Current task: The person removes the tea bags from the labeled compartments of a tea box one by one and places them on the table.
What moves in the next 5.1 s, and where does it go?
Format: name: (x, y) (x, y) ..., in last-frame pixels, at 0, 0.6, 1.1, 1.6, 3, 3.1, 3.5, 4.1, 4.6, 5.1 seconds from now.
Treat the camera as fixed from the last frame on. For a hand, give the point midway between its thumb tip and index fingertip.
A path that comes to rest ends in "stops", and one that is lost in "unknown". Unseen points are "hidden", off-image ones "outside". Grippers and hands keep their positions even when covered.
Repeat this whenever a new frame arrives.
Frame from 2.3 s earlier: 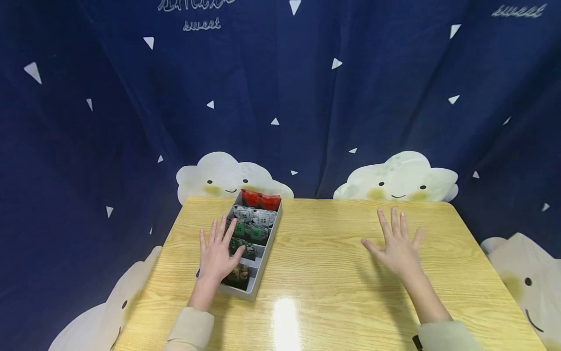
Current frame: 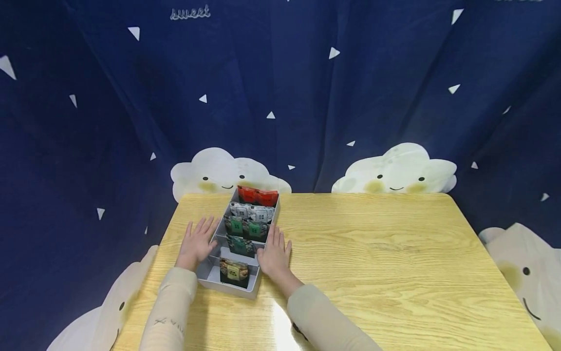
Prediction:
gray compartment tea box: (242, 242) (245, 246) (249, 252) (251, 255) (259, 272) (260, 274) stops
yellow-label tea bag: (234, 273) (234, 273) (234, 273) (234, 273) (234, 273) (234, 273) (234, 273) (234, 273) (234, 273) (262, 317)
left hand: (221, 230) (223, 237) (226, 245) (228, 249) (233, 266) (234, 267) (234, 271) unknown

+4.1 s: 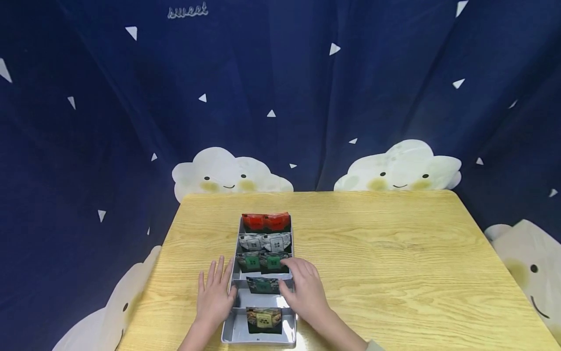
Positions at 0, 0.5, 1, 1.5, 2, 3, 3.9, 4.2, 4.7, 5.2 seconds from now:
yellow-label tea bag: (264, 321) (264, 321) (262, 321) (260, 313) (265, 293) (307, 242) (307, 250) (306, 249) (309, 246) (309, 246)
right hand: (282, 271) (260, 301) (260, 305) (261, 307) (267, 282) (311, 232) (308, 239) (307, 238) (305, 225) (280, 237)

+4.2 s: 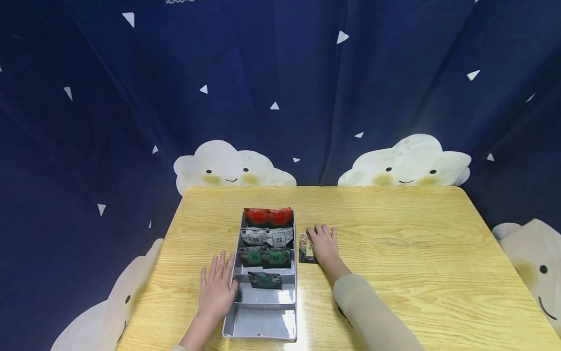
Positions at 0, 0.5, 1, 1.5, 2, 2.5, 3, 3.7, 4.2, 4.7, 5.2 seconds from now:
teal-label tea bag: (265, 280) (265, 280) (265, 280) (265, 280) (260, 287) (259, 282) (261, 284) (259, 273) (279, 255) (326, 240) (345, 249)
right hand: (310, 234) (308, 222) (283, 234) (264, 261) (261, 271) (259, 266) (257, 274) (259, 266) (278, 245) (326, 228) (343, 235)

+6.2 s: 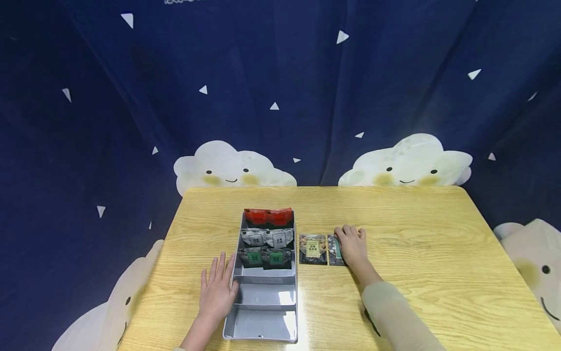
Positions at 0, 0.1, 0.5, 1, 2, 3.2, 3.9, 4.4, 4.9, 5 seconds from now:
green-label tea bag: (277, 258) (277, 258) (277, 258) (277, 258) (274, 258) (356, 237) (370, 249) (366, 250) (366, 250) (373, 249)
right hand: (337, 234) (337, 235) (335, 231) (302, 232) (277, 253) (366, 227) (374, 235) stops

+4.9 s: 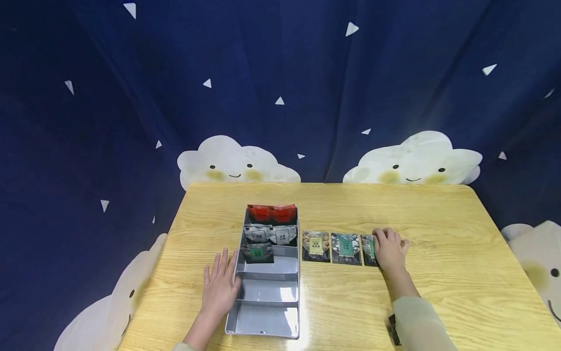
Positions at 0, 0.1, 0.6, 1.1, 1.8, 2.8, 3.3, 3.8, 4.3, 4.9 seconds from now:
green-label tea bag: (258, 253) (258, 253) (258, 253) (258, 253) (258, 253) (251, 256) (255, 252) (277, 241) (318, 235) (381, 237)
right hand: (376, 235) (376, 234) (348, 220) (291, 232) (258, 247) (257, 255) (261, 247) (282, 236) (325, 228) (391, 231)

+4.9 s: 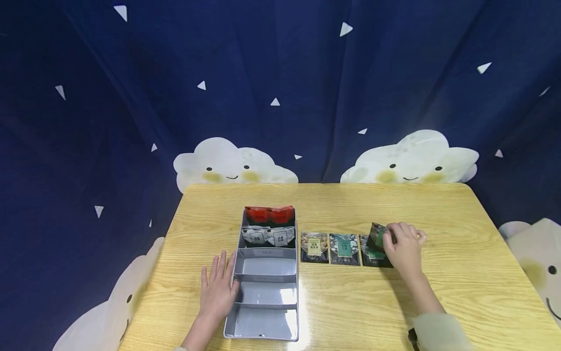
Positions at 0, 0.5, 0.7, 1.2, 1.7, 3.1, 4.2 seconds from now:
green-label tea bag: (379, 238) (406, 249) (406, 252) (401, 253) (399, 253) (408, 253) (408, 253)
right hand: (389, 231) (416, 236) (415, 238) (409, 240) (407, 239) (364, 218) (278, 230)

